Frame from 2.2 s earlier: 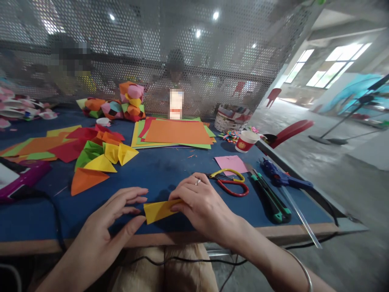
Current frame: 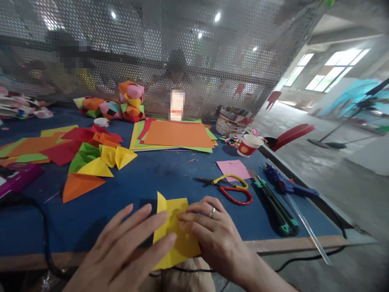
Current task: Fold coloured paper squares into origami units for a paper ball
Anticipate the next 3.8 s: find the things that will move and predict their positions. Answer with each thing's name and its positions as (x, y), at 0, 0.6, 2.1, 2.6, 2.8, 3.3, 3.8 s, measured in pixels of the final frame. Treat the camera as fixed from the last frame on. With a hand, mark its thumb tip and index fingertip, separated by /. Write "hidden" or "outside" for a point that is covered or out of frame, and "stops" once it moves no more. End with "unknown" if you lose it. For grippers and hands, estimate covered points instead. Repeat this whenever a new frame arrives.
yellow paper square: (173, 230) (165, 229) (164, 219) (164, 220) (164, 219) (165, 214) (166, 218)
left hand: (154, 277)/(168, 233) (132, 247)/(155, 239) unknown
right hand: (192, 222)/(180, 231) (184, 241)/(178, 238) (182, 203)/(187, 219) (183, 203)/(187, 219) (182, 203)/(187, 220) (179, 204)/(186, 193) (192, 218)/(196, 195)

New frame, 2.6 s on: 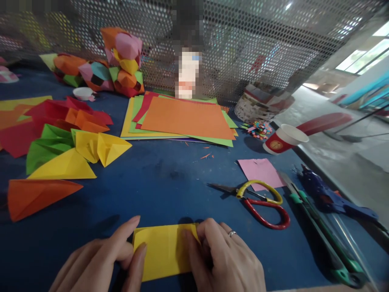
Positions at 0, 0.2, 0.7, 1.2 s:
right hand: (194, 228)/(198, 250) (193, 228)/(199, 251) (189, 234)/(199, 213) (207, 251)/(214, 219)

